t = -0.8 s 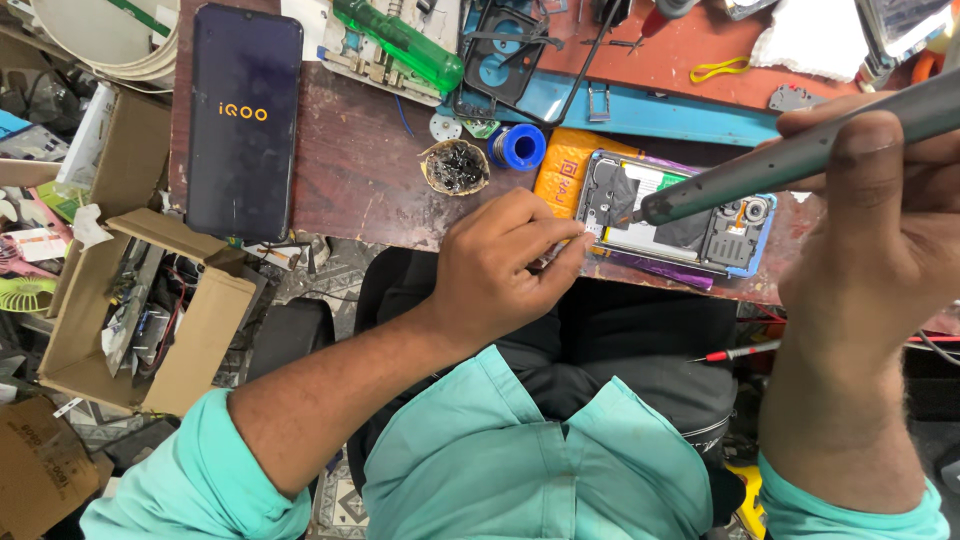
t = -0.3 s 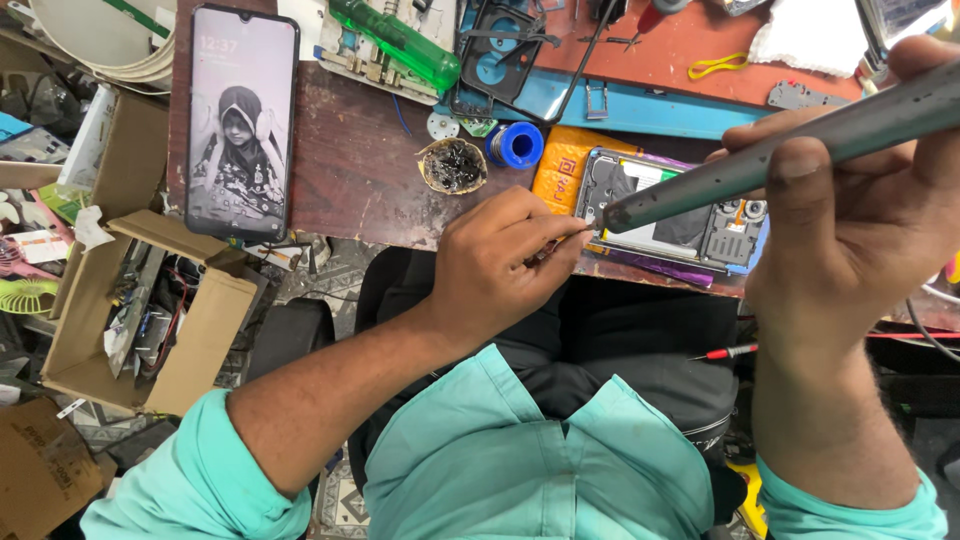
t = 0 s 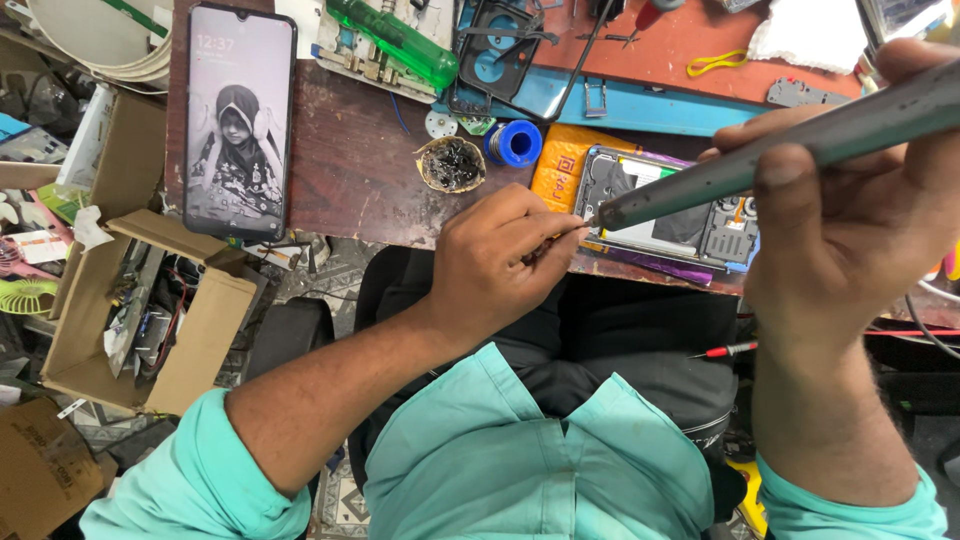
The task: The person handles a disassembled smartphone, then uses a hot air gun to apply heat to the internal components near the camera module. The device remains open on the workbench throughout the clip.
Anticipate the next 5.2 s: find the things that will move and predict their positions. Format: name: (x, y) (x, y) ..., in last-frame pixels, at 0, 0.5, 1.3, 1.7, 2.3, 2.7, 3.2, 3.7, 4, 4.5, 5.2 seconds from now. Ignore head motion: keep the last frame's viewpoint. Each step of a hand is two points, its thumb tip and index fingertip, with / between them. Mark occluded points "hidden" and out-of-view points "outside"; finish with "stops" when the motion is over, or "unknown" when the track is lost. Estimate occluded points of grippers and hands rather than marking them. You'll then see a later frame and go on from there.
grey electric screwdriver: (787, 154) (788, 186) (794, 117) (787, 119) (749, 55) (748, 48) (847, 46) (838, 30) (835, 36) (834, 43) (793, 96)
left hand: (580, 233)/(574, 225) (575, 231)/(572, 217) (587, 255)/(576, 241) (588, 254)/(576, 242) (588, 252)/(573, 242) (589, 251)/(574, 244) (589, 252)/(577, 240) (592, 250)/(577, 234) (575, 231)/(575, 212) (582, 225)/(578, 202) (568, 223)/(558, 206)
right hand: (771, 157)/(867, 84) (697, 200)/(841, 139) (731, 137)/(881, 75) (726, 142)/(863, 79) (674, 106)/(784, 18) (682, 91)/outside (831, 63)/(922, 14) (819, 31)/(902, 10) (862, 33)/(922, 12) (883, 22)/outside (809, 67)/(841, 37)

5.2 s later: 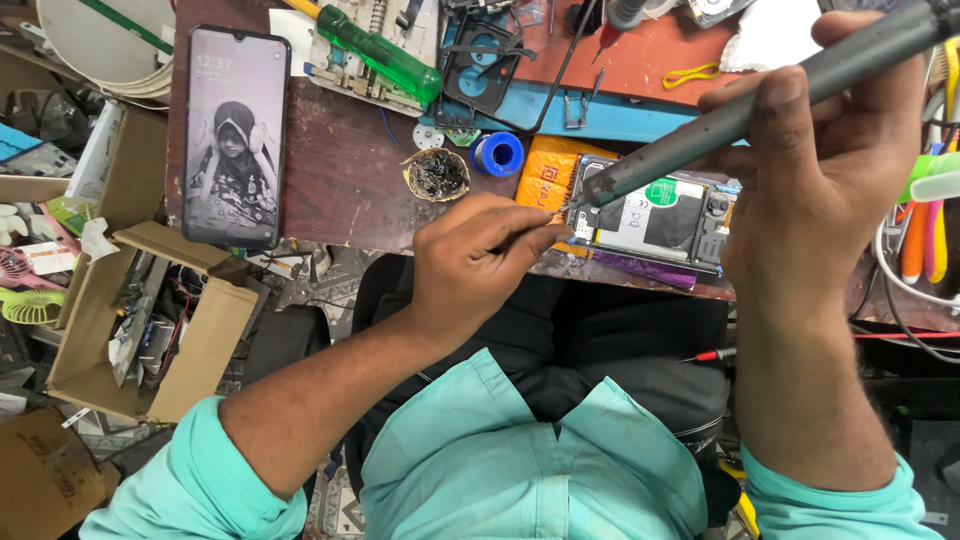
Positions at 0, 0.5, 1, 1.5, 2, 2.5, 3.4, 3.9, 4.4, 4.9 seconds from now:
grey electric screwdriver: (765, 106) (769, 118) (725, 203) (787, 136) (796, 148) (785, 144) (759, 157) (753, 153) (754, 150) (740, 147)
left hand: (555, 231)/(545, 214) (558, 226)/(550, 216) (553, 235)/(543, 227) (575, 262)/(550, 200) (584, 260)/(573, 237) (584, 259)/(569, 241) (584, 261)/(573, 242) (585, 257)/(570, 240) (583, 260)/(567, 245) (585, 259)/(565, 246)
right hand: (778, 79)/(808, 51) (737, 112)/(793, 79) (673, 230)/(714, 124) (704, 166)/(823, 97) (740, 168)/(889, 96) (709, 167)/(840, 103) (658, 186)/(740, 121) (655, 186)/(727, 136) (659, 181)/(724, 135) (648, 179)/(713, 136)

